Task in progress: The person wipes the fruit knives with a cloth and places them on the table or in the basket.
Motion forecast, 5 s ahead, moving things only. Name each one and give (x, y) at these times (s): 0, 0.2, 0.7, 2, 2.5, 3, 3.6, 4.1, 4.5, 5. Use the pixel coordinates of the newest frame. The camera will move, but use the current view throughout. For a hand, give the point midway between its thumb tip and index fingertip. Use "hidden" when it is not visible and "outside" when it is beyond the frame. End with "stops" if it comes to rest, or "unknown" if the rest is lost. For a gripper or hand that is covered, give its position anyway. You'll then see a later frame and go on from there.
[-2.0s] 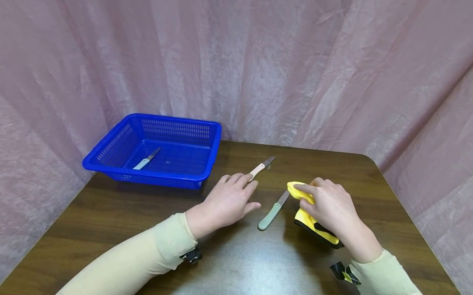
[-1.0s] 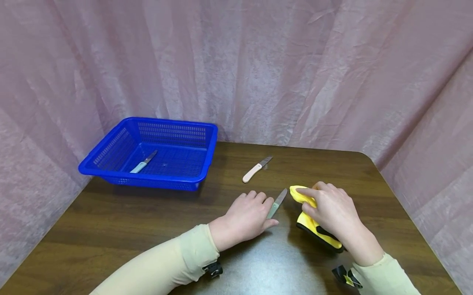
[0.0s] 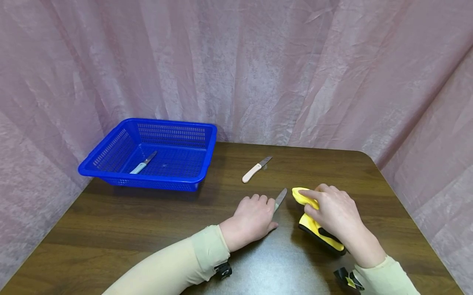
green-handled fruit knife: (276, 206) (277, 206) (274, 209) (238, 190) (232, 186) (231, 181) stops
yellow cloth with black trim: (310, 220) (310, 220) (310, 220) (292, 206) (277, 201) (267, 201) (259, 205) (259, 208) (259, 208) (263, 205)
left hand: (269, 217) (268, 217) (263, 214) (228, 193) (224, 189) (223, 185) stops
right hand: (302, 198) (302, 198) (302, 199) (284, 182) (269, 177) (260, 177) (253, 180) (251, 183) (251, 183) (256, 181)

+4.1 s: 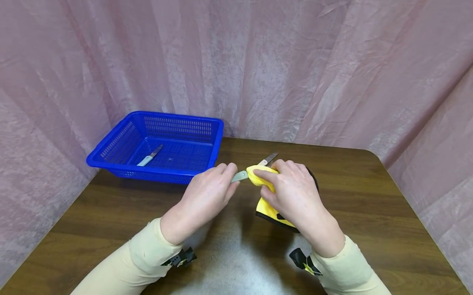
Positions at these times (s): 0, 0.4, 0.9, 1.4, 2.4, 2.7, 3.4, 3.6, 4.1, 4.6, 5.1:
yellow cloth with black trim: (267, 203) (267, 204) (271, 201) (276, 198) (283, 194) (285, 194) (287, 191) (284, 192) (272, 201) stops
right hand: (260, 178) (260, 179) (264, 177) (269, 175) (278, 171) (279, 170) (283, 167) (278, 167) (265, 175) stops

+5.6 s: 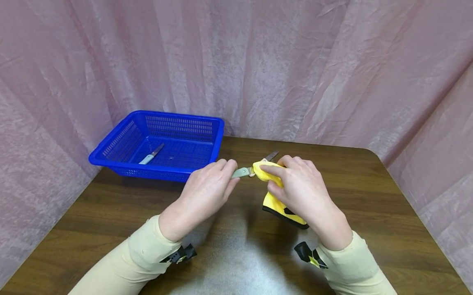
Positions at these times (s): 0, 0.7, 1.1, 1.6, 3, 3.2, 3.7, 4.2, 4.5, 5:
yellow cloth with black trim: (273, 198) (279, 195) (282, 193) (285, 192) (288, 189) (288, 189) (285, 191) (283, 193) (282, 194) (275, 197)
right hand: (266, 174) (273, 170) (276, 169) (280, 168) (284, 165) (283, 166) (280, 167) (278, 168) (276, 168) (269, 171)

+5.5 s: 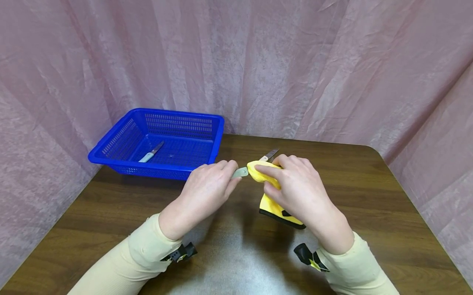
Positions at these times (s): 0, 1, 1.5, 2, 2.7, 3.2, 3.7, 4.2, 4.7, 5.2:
yellow cloth with black trim: (270, 200) (274, 199) (277, 195) (281, 192) (285, 189) (288, 186) (275, 195) (270, 200) stops
right hand: (262, 174) (266, 173) (271, 170) (276, 167) (281, 165) (284, 163) (269, 169) (262, 174) stops

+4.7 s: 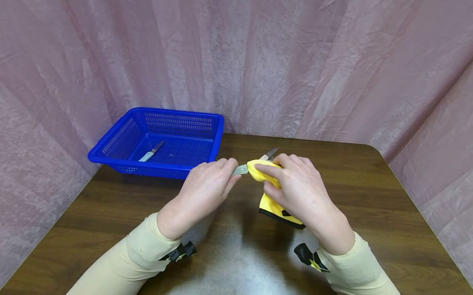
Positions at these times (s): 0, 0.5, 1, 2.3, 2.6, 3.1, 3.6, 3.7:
green-handled fruit knife: (241, 170) (241, 170) (241, 169) (239, 166) (239, 165) (237, 166) (228, 161) (225, 159)
yellow cloth with black trim: (270, 199) (271, 198) (276, 195) (286, 187) (287, 187) (287, 188) (283, 188) (282, 186)
left hand: (234, 174) (234, 174) (234, 173) (232, 171) (232, 170) (230, 168) (222, 165) (220, 163)
right hand: (262, 174) (264, 172) (269, 170) (281, 164) (282, 164) (283, 164) (278, 164) (277, 163)

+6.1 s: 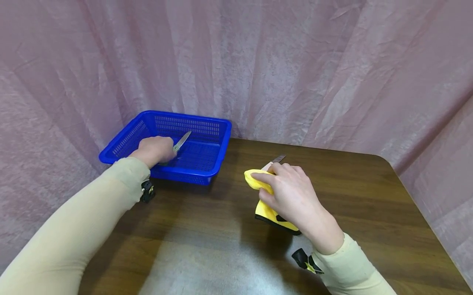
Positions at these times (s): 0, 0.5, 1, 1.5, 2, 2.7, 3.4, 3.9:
yellow cloth with black trim: (266, 206) (265, 206) (266, 205) (266, 204) (269, 203) (289, 200) (302, 198) (305, 197)
left hand: (169, 155) (171, 158) (173, 162) (174, 162) (177, 158) (192, 141) (220, 143) (239, 153)
right hand: (257, 182) (257, 183) (259, 182) (258, 181) (262, 180) (284, 177) (296, 176) (299, 174)

